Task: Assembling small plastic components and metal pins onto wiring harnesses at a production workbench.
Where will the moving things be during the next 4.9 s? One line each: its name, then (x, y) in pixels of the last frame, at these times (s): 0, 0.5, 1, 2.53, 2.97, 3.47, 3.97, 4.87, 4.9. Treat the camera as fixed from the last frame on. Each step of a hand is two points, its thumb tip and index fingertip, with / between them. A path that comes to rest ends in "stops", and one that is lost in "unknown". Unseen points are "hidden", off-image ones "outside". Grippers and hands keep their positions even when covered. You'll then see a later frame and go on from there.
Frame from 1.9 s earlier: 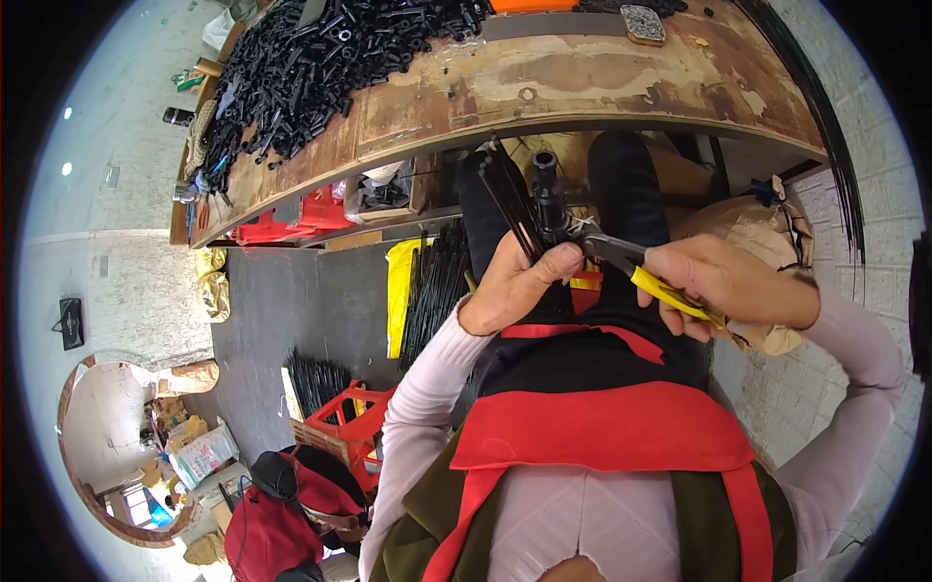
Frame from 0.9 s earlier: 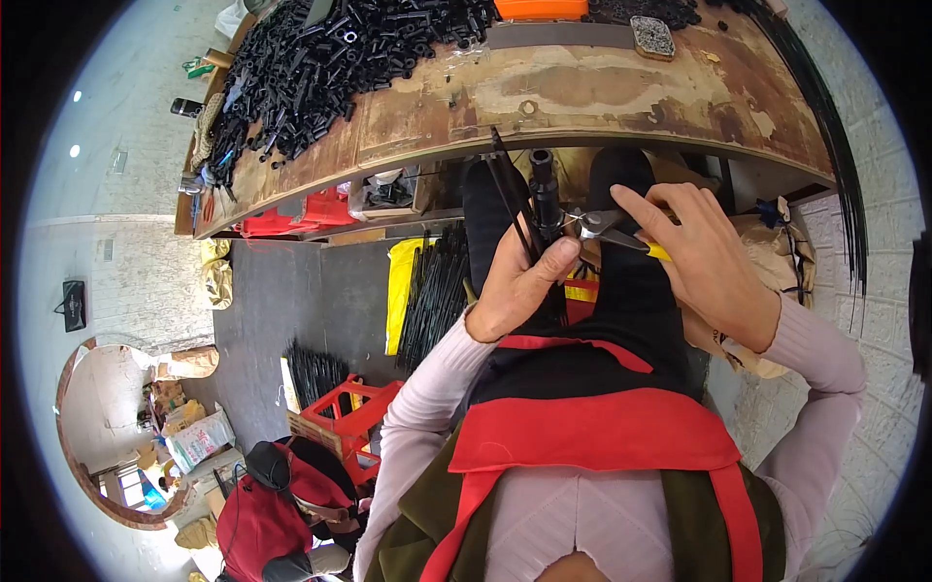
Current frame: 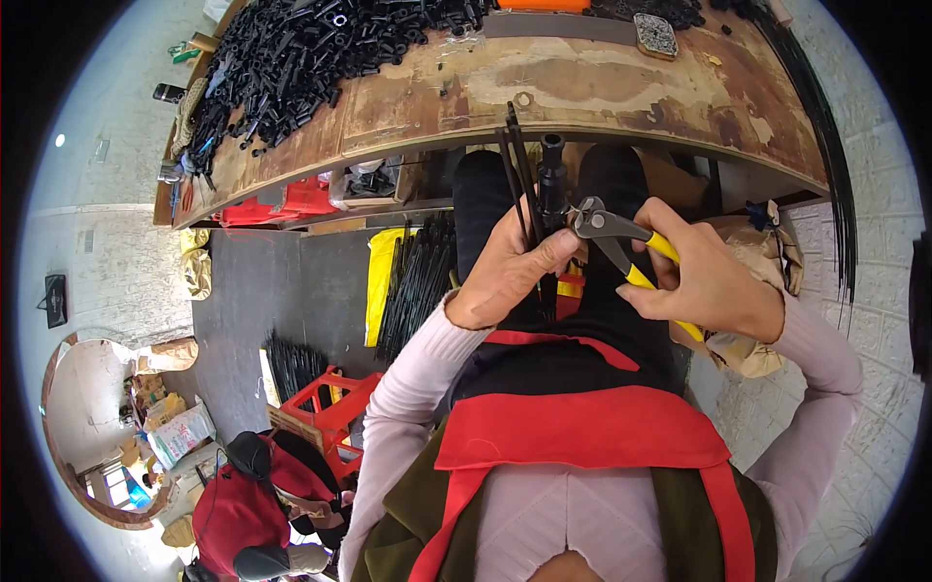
yellow-handled end-cutting pliers: (635, 253) (634, 237) (624, 255) (606, 268) (645, 88) (647, 24) (692, 17) (609, 264) (608, 264)
bundle of black ribs with plastic sleeve: (536, 211) (541, 212) (532, 217) (521, 216) (500, 162) (502, 174) (504, 187) (509, 242) (509, 243)
left hand: (571, 237)/(572, 218) (576, 233)/(577, 215) (575, 236)/(581, 198) (556, 248)/(560, 224) (534, 168)/(536, 150) unknown
right hand: (635, 298)/(639, 246) (652, 257)/(650, 199) (639, 297)/(631, 249) (611, 283)/(619, 300) (663, 108)/(661, 95) (660, 42)/(660, 34) (664, 17)/(667, 23) (563, 260)/(565, 241) (562, 260)/(564, 241)

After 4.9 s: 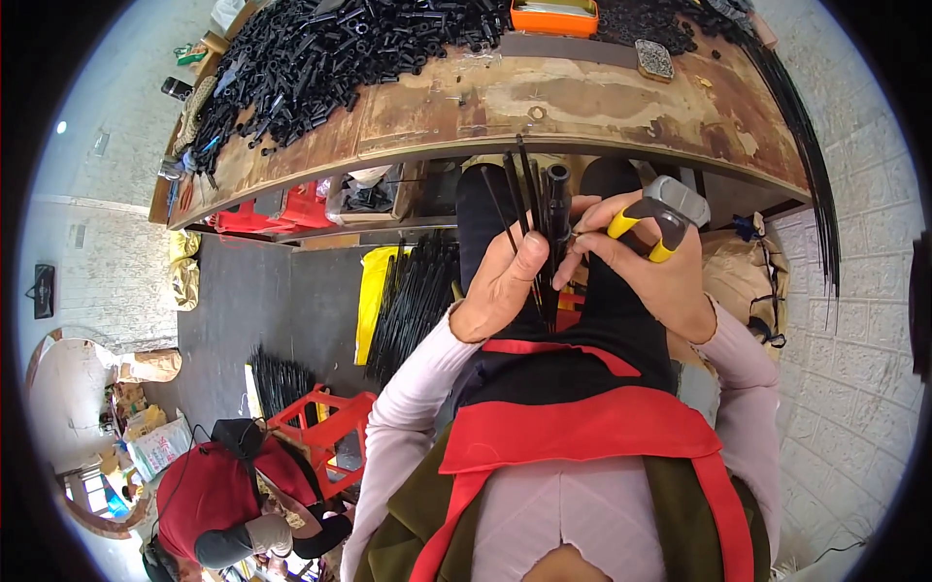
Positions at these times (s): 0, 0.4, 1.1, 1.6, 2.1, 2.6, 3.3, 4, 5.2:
yellow-handled end-cutting pliers: (655, 223) (654, 229) (631, 253) (631, 254) (646, 227) (665, 102) (683, 116) stops
bundle of black ribs with plastic sleeve: (542, 230) (542, 228) (533, 210) (543, 209) (556, 194) (358, 176) (699, 255) (600, 254) (606, 249)
left hand: (537, 233)/(585, 207) (540, 235)/(586, 204) (519, 201)/(581, 203) (525, 207)/(580, 207) (539, 186)/(592, 205) (287, 152)/(335, 128) (508, 200)/(542, 197) (602, 254)/(605, 229) (597, 244)/(591, 240)
right hand: (591, 246)/(594, 228) (591, 245)/(593, 226) (633, 262)/(622, 267) (627, 261)/(655, 292) (650, 244)/(655, 248) (646, 174)/(653, 143) (787, 294)/(800, 261) (614, 264)/(620, 240) (620, 266)/(628, 235)

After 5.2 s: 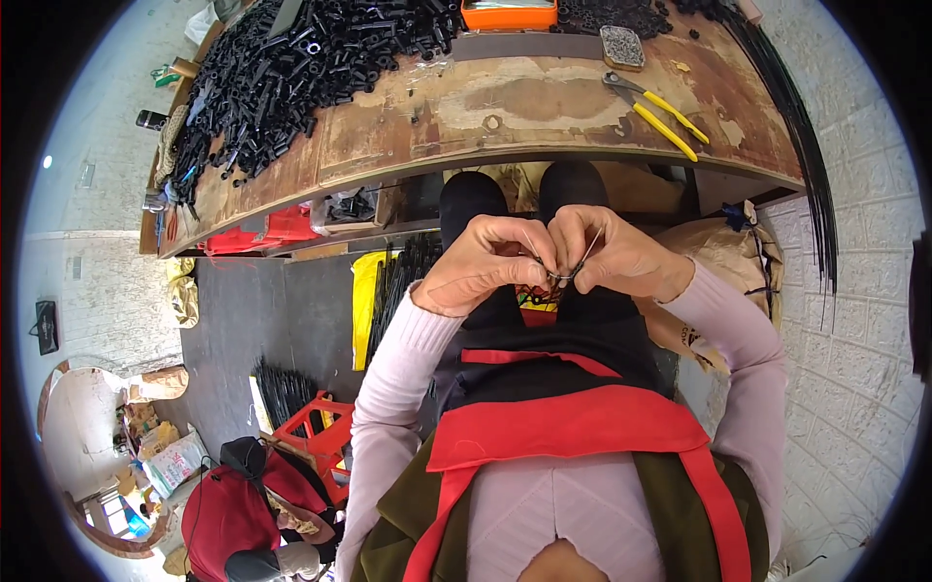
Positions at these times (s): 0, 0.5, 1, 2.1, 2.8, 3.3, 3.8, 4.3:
bundle of black ribs with plastic sleeve: (556, 281) (557, 256) (579, 204) (594, 216) (587, 250) (587, 252) (656, 263) (677, 236)
small round black plastic cap: hidden hidden hidden (623, 172) (619, 216) (613, 217) (678, 239) (692, 210)
left hand: (543, 279)/(541, 271) (562, 271)/(561, 253) (573, 212)/(583, 202) (604, 227)/(617, 183) (599, 259)/(609, 234) (604, 251)/(613, 221) (650, 257)/(657, 245) (663, 231)/(658, 211)
right hand: (571, 299)/(583, 261) (574, 266)/(600, 242) (611, 209)/(614, 184) (641, 171)/(623, 160) (630, 211)/(622, 203) (636, 227)/(635, 211) (681, 266)/(697, 241) (688, 245)/(705, 223)

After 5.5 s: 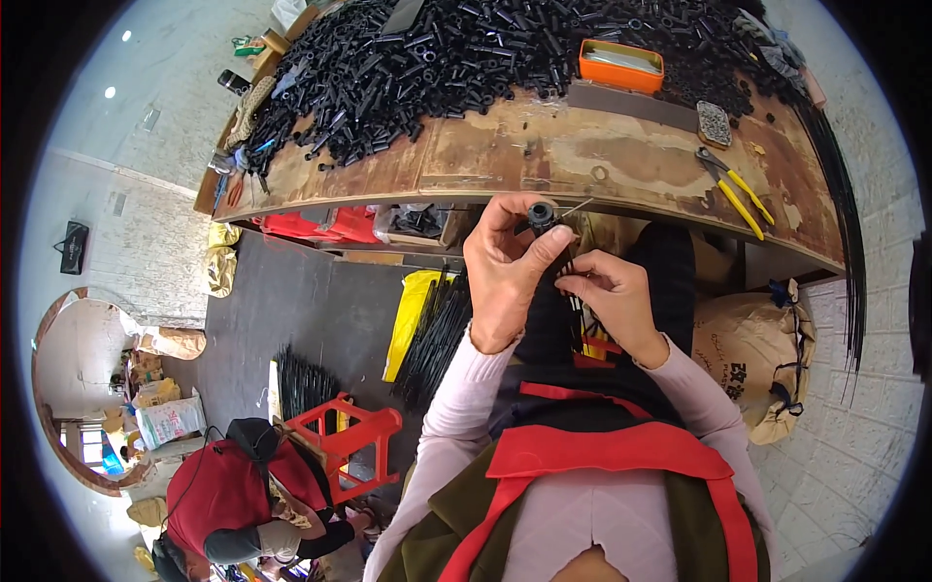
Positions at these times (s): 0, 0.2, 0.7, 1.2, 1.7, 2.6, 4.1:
yellow-handled end-cutting pliers: (734, 189) (734, 189) (734, 189) (734, 189) (727, 186) (659, 313) (690, 334)
bundle of black ribs with plastic sleeve: (568, 276) (551, 282) (549, 281) (588, 264) (627, 238) (594, 332) (638, 320)
small round black plastic cap: (540, 214) (518, 221) (520, 218) (578, 192) (614, 177) (588, 304) (637, 294)
left hand: (562, 229)/(543, 208) (540, 237)/(532, 215) (530, 236)/(537, 203) (586, 206)/(587, 179) (626, 190)/(623, 180) (625, 331)/(631, 276) (669, 330)/(675, 295)
right hand: (564, 283)/(567, 275) (552, 284)/(554, 276) (560, 291)/(566, 288) (591, 279)/(602, 274) (732, 206)/(745, 178) (671, 304)/(658, 259) (697, 375)/(693, 334)

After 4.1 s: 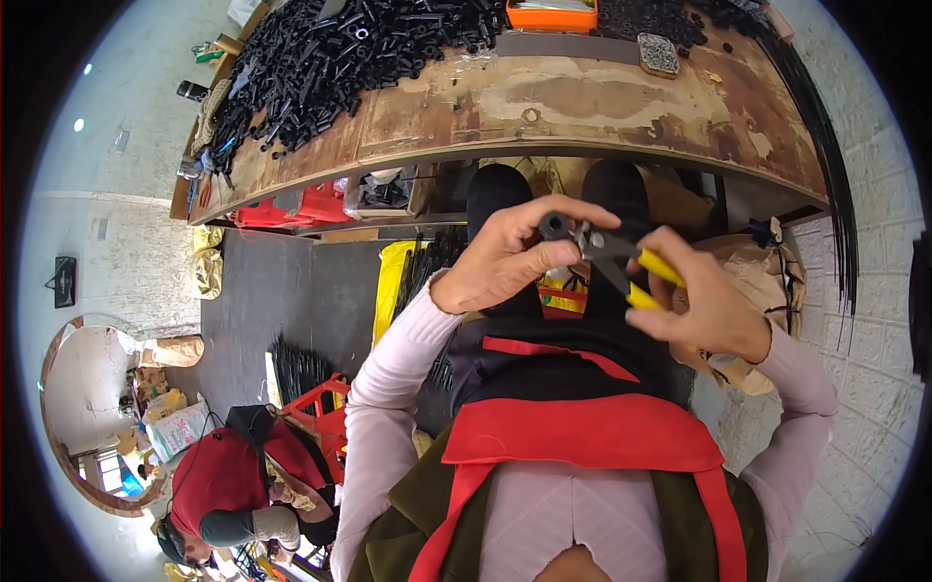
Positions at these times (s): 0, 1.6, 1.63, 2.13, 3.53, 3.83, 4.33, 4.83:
yellow-handled end-cutting pliers: (632, 268) (604, 257) (608, 251) (652, 61) (605, 232) (615, 228) (613, 240) (592, 249)
bundle of black ribs with plastic sleeve: (558, 255) (534, 257) (538, 250) (561, 189) (526, 274) (533, 271) (531, 267) (508, 258)
small round black plastic cap: (553, 226) (530, 243) (532, 237) (555, 158) (526, 236) (537, 236) (535, 233) (504, 209)
left hand: (587, 260)/(607, 226) (549, 254)/(554, 243) (549, 255)/(556, 243) (570, 159)/(582, 159) (507, 241)/(560, 217) (519, 240)/(569, 220) (518, 238)/(565, 209) (482, 206)/(547, 189)
right hand: (649, 315)/(640, 269) (605, 284)/(629, 285) (608, 283)/(629, 279) (672, 76)/(665, 62) (566, 250)/(562, 237) (573, 247)/(573, 234) (569, 248)/(570, 231) (601, 268)/(606, 270)

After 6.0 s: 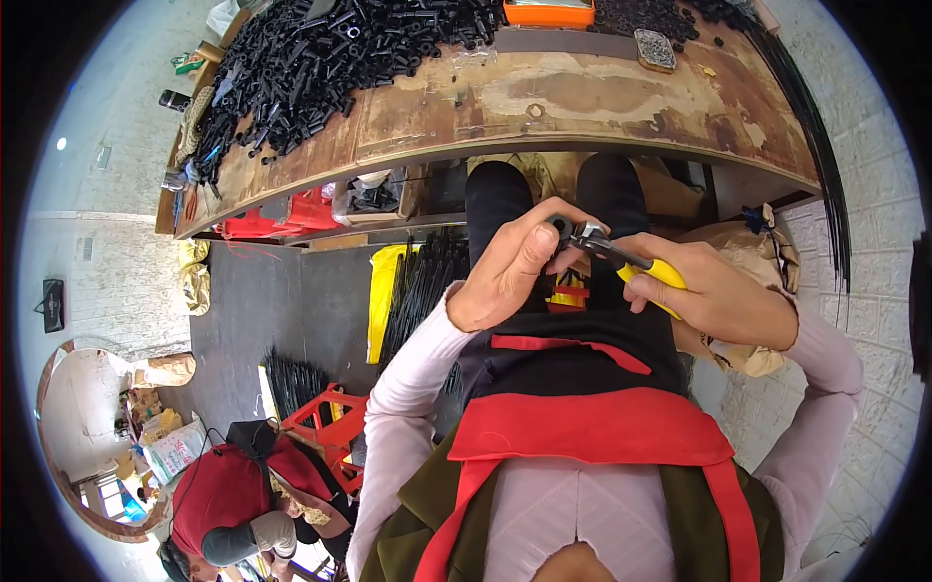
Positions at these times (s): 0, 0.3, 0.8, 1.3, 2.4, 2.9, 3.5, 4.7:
yellow-handled end-cutting pliers: (635, 265) (639, 253) (639, 260) (643, 282) (677, 98) (696, 105) (652, 112) (652, 112)
bundle of black ribs with plastic sleeve: (556, 259) (559, 253) (555, 255) (555, 263) (253, 276) (433, 288) hidden hidden
left hand: (548, 230)/(597, 233) (554, 219)/(595, 225) (544, 218)/(578, 236) (555, 238)/(578, 247) (55, 222)/(86, 144) (445, 254)/(435, 240) (444, 209)/(446, 191) (528, 243)/(540, 229)
right hand: (636, 285)/(613, 253) (647, 273)/(625, 241) (641, 274)/(625, 258) (630, 289)/(639, 305) (662, 112)/(664, 85) (691, 133)/(676, 109) (801, 147)/(804, 139) (828, 119)/(832, 127)

